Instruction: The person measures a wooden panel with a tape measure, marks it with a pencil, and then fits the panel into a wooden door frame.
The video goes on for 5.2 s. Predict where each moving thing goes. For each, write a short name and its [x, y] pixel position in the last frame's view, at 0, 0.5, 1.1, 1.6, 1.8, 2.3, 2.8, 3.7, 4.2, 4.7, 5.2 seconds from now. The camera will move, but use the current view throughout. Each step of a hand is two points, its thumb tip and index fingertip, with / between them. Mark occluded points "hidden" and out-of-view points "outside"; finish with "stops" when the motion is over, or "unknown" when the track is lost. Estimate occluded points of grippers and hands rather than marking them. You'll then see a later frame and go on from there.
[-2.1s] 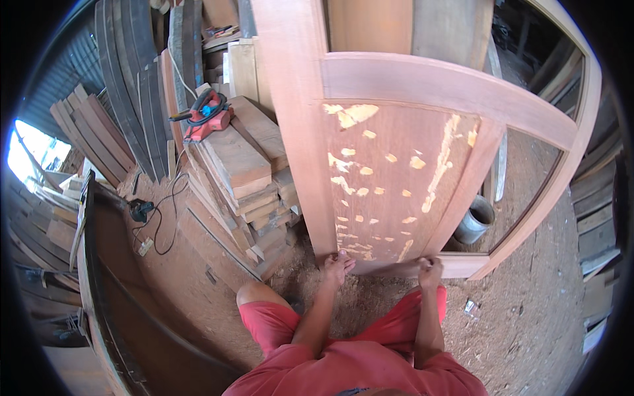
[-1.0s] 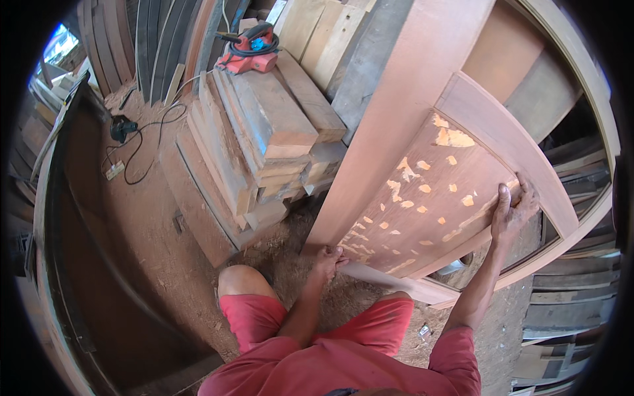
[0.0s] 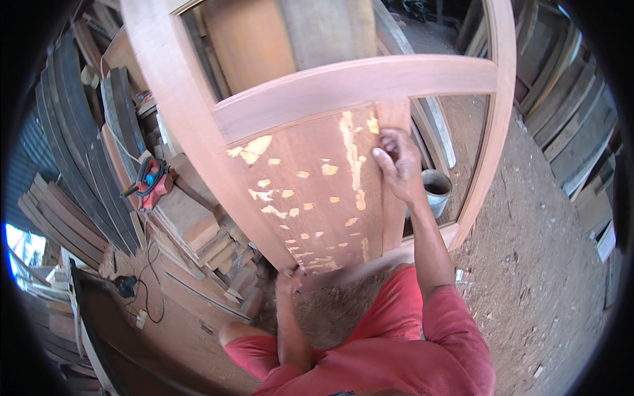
short wooden panel with putty spots: [312, 193] [339, 193] [333, 192] [317, 197] [329, 195] [341, 192] [337, 188] [329, 188] [328, 188] [332, 190] [341, 186]
left hand: [304, 267]/[298, 269] [271, 160]/[255, 130] [273, 160]/[260, 132] [273, 218]/[241, 213] [299, 272]/[305, 275] [329, 264]/[332, 266] [326, 265]/[330, 264] [313, 268]/[326, 266] [316, 264]/[325, 268] [321, 271]/[328, 272] [323, 271]/[330, 270]
right hand: [382, 151]/[389, 134] [385, 153]/[388, 143] [381, 154]/[387, 137] [364, 123]/[367, 103] [364, 120]/[369, 100] [384, 107]/[385, 89] [374, 109]/[376, 89] [346, 130]/[346, 106] [366, 126]/[368, 103] [343, 128]/[343, 108] [343, 123]/[343, 106]

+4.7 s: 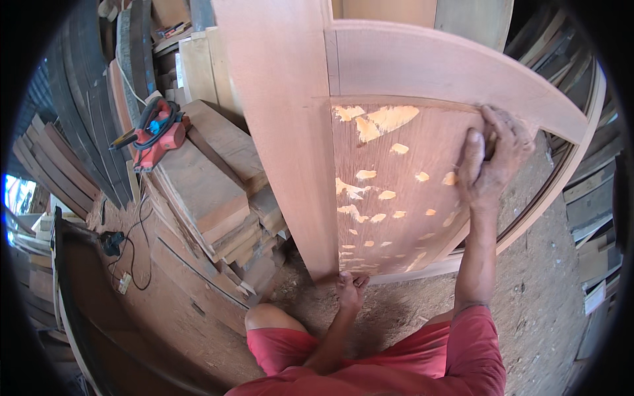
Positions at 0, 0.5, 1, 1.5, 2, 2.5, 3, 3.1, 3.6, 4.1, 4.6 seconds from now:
short wooden panel with putty spots: [398, 188] [414, 188] [403, 187] [371, 175] [378, 178] [391, 182] [407, 169] [412, 167] [411, 191] [411, 169] [425, 178]
left hand: [344, 270]/[350, 270] [349, 272]/[354, 269] [343, 271]/[352, 267] [316, 255]/[297, 251] [319, 232]/[315, 230] [333, 243]/[325, 234] [332, 297]/[319, 273] [317, 312]/[303, 287] [209, 347]/[208, 338] [232, 344]/[229, 340] [262, 395]/[257, 391]
right hand: [475, 130]/[485, 106] [484, 126]/[489, 105] [481, 163]/[513, 153] [455, 222]/[461, 219] [456, 225]/[460, 221] [463, 137]/[476, 111] [468, 163]/[474, 114] [468, 164]/[470, 108] [429, 177]/[429, 133] [438, 148]/[429, 111] [452, 165]/[444, 124]

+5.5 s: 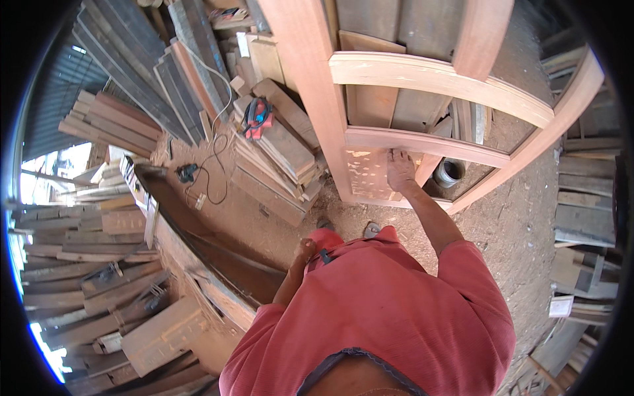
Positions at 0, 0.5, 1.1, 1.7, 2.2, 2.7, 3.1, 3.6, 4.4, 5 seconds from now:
short wooden panel with putty spots: [377, 173] [383, 174] [379, 173] [380, 199] [330, 214] [262, 198] [248, 191] [220, 178] [134, 145] [111, 197]
left hand: [315, 241]/[311, 239] [315, 260]/[314, 260] [316, 259]/[316, 260] [307, 263]/[311, 263] [282, 262]/[286, 262] [219, 254]/[222, 251] [209, 250]/[213, 247] [179, 209]/[176, 209] [105, 181]/[106, 182] [119, 212]/[121, 218]
right hand: [392, 167]/[392, 150] [395, 168]/[394, 150] [391, 162]/[391, 149] [394, 199]/[394, 192] [322, 209]/[325, 202] [245, 201]/[246, 194] [224, 195]/[227, 190] [197, 176]/[201, 170] [103, 144]/[105, 136] [80, 181]/[80, 181]

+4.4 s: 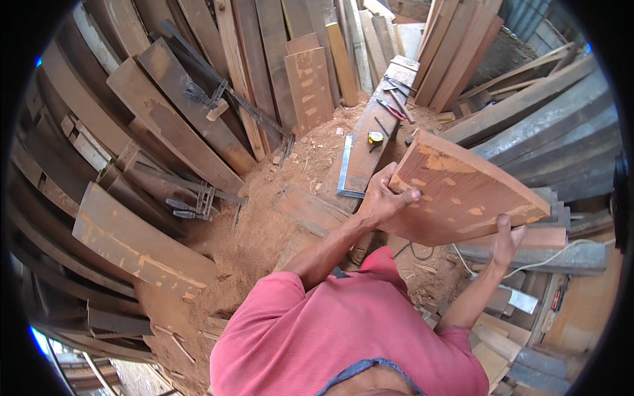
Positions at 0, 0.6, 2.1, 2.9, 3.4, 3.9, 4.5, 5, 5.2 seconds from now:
short wooden panel with putty spots: [461, 193] [354, 82] [341, 84] [341, 84] [341, 84] [340, 81] [346, 83] [330, 86] [317, 69]
left hand: [418, 193]/[411, 178] [328, 152]/[316, 152] [345, 205]/[335, 200] [346, 192]/[332, 189] [354, 187]/[329, 191] [346, 183]/[323, 190] [343, 181]/[326, 189] [340, 182]/[326, 194] [338, 182]/[324, 194]
right hand: [509, 216]/[518, 201] [405, 35]/[401, 26] [382, 159]/[382, 158] [366, 126]/[367, 121] [343, 117]/[343, 112] [332, 103]/[326, 98] [327, 109]/[326, 109] [342, 70]/[335, 67] [330, 48]/[330, 44]

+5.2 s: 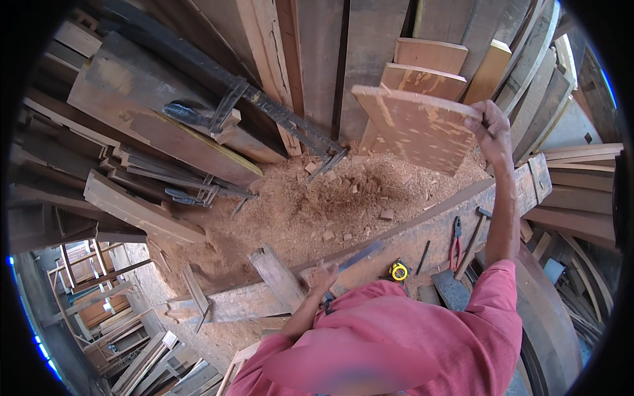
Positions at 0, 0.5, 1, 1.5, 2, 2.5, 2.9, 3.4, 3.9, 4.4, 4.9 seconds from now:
short wooden panel with putty spots: [421, 129] [391, 127] [386, 114] [382, 123] [392, 124] [398, 115] stops
right hand: [465, 123]/[471, 113] [445, 119]/[446, 109] [411, 92]/[417, 71] [400, 102]/[404, 82] [405, 112]/[403, 96] [394, 125]/[400, 108] [372, 152]/[373, 152] [356, 260]/[360, 251] [314, 310]/[319, 304] outside unknown

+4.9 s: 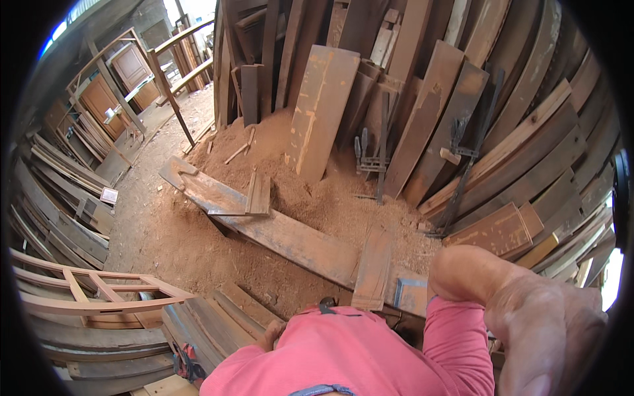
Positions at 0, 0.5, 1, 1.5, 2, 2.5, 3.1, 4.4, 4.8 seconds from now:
wooden jig board with cross strip: [259, 193] [259, 193] [259, 193] [259, 193] [259, 193] [259, 193] [252, 168] [252, 149] [252, 149]
left hand: [290, 325]/[287, 324] [305, 310]/[301, 313] [284, 261]/[284, 265] [251, 290]/[253, 295] [258, 260]/[259, 261] [231, 218]/[229, 227] [222, 190]/[223, 192] [263, 206]/[260, 204] [264, 207]/[260, 206]

